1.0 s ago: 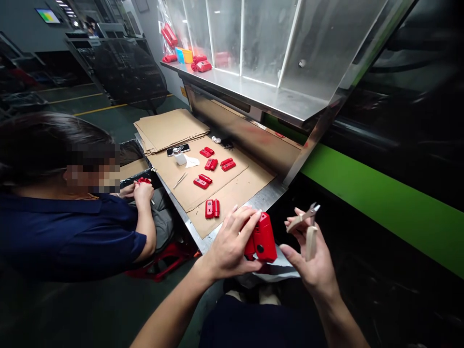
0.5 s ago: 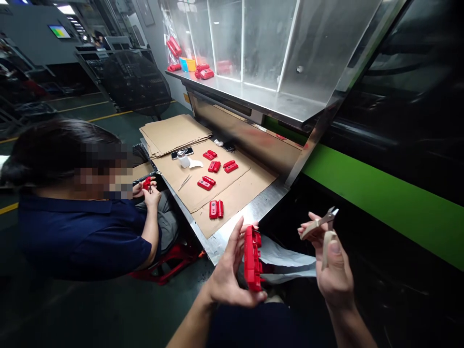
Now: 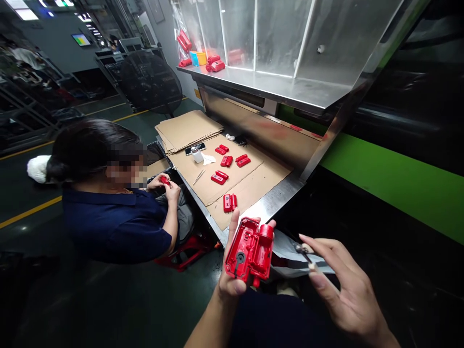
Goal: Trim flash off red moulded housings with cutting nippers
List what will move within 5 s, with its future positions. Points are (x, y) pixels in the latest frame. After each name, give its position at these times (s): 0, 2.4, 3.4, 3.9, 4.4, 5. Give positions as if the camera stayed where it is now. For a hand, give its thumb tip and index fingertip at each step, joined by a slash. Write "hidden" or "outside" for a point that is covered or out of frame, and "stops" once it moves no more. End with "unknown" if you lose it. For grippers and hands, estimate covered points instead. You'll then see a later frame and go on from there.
red moulded housing: (250, 251) (260, 247) (266, 265) (266, 285) (268, 284) (265, 279)
cream-handled cutting nippers: (307, 257) (319, 254) (313, 274) (313, 286) (315, 286) (336, 277)
left hand: (241, 288)/(234, 213) (255, 296)/(243, 212) (272, 322)/(241, 221) outside/(252, 241) (274, 342)/(252, 237) outside/(246, 235)
right hand: (312, 275)/(304, 240) (318, 265)/(314, 246) (319, 284)/(317, 250) (322, 296)/(318, 264) (327, 295)/(322, 270) (339, 287)/(335, 257)

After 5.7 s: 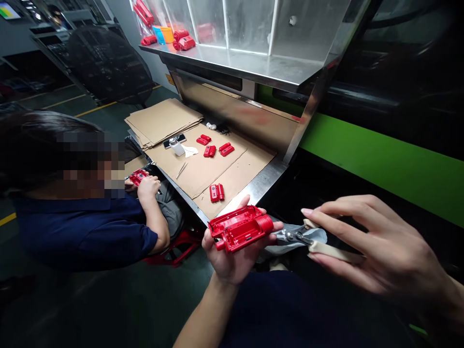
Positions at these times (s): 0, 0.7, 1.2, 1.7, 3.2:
red moulded housing: (241, 229) (243, 249) (249, 251) (252, 248) (245, 229)
cream-handled cutting nippers: (307, 240) (299, 247) (299, 245) (300, 243) (315, 239)
left hand: (206, 227)/(245, 200) (261, 315)/(221, 207) (280, 320)/(231, 208) (279, 315)/(234, 208) (209, 222)/(254, 201)
right hand: (315, 247)/(308, 213) (309, 256)/(303, 225) (310, 254)/(295, 221) (309, 251)/(291, 226) (325, 250)/(312, 210)

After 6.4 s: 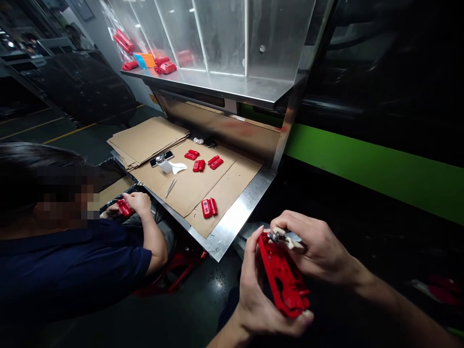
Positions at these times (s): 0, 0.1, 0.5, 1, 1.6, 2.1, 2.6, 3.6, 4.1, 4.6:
red moulded housing: (283, 277) (285, 272) (239, 246) (247, 261) (247, 262) (250, 258) (258, 263) (263, 243) (270, 257) (259, 249)
cream-handled cutting nippers: (287, 241) (288, 243) (324, 204) (253, 252) (251, 252) (252, 249) (255, 251) (266, 267) (285, 258) (357, 195)
left hand: (317, 318)/(264, 232) (300, 290)/(254, 226) (213, 248)/(237, 217) (217, 235)/(259, 227) (218, 236)/(257, 234) (222, 231)/(257, 227) (230, 231)/(270, 235) (239, 249)/(259, 224) (251, 241)/(275, 222) (218, 231)/(259, 217)
right hand: (276, 240)/(270, 239) (278, 254)/(276, 254) (315, 206)/(321, 202) (261, 263)/(252, 233) (256, 259)/(249, 233) (257, 253)/(252, 230) (262, 256)/(259, 240) (258, 270)/(249, 260) (277, 254)/(266, 243) (353, 201)/(357, 193)

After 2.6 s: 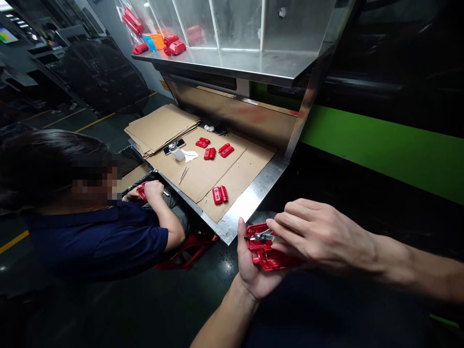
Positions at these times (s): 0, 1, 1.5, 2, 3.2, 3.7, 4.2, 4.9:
red moulded housing: (268, 248) (273, 231) (281, 244) (269, 236) (220, 189) (200, 174) stops
red moulded housing: (220, 195) (220, 195) (220, 195) (220, 195) (220, 195) (220, 195) (229, 202) (253, 248)
cream-handled cutting nippers: (267, 237) (277, 253) (297, 246) (383, 186) hidden hidden (313, 221) (269, 250)
left hand: (241, 217)/(283, 223) (250, 234)/(270, 212) (262, 227)/(288, 211) (229, 216)/(272, 204) (224, 179)/(221, 178) (199, 181)/(198, 176) (242, 212)/(227, 183) (273, 295)/(236, 209)
right hand: (274, 242)/(270, 227) (269, 255)/(260, 245) (289, 241)/(278, 230) (378, 192)/(384, 184) unknown

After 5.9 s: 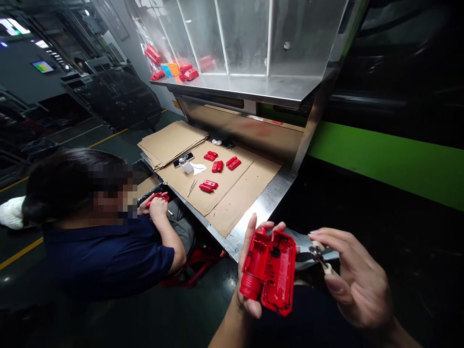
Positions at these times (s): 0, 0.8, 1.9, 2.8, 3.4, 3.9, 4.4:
red moulded housing: (268, 270) (266, 271) (262, 262) (269, 262) (273, 254) (286, 263) (249, 256)
cream-handled cutting nippers: (321, 258) (305, 264) (279, 278) (282, 273) (311, 285) (341, 318) (410, 213)
left hand: (254, 328)/(250, 219) (266, 347)/(258, 228) (221, 245)/(272, 216) (234, 236)/(284, 216) (243, 254)/(264, 212) (275, 292)/(267, 220) (204, 274)/(232, 212)
right hand: (325, 275)/(314, 242) (308, 281)/(302, 241) (287, 284)/(271, 260) (289, 278)/(282, 259) (301, 311)/(302, 262) (304, 296)/(311, 304) (382, 212)/(406, 213)

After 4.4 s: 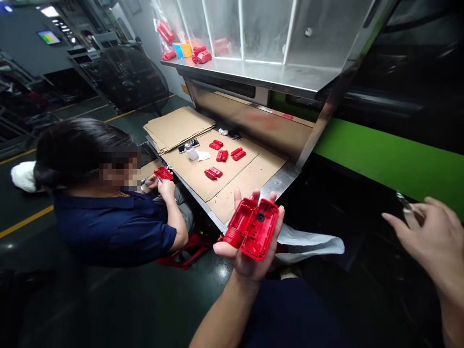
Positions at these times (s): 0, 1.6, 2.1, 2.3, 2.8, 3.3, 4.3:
red moulded housing: (252, 228) (256, 255) (253, 250) (252, 248) (249, 243) (269, 253) (217, 204)
cream-handled cutting nippers: (410, 211) (277, 228) (269, 231) (264, 232) (280, 220) (281, 229) (302, 203)
left hand: (210, 238)/(239, 189) (289, 319)/(198, 227) unknown
right hand: (382, 209)/(406, 212) (274, 236)/(274, 218) (268, 235)/(268, 232) (264, 234)/(269, 238) (267, 230)/(276, 218) (273, 228)/(271, 226) (298, 207)/(301, 208)

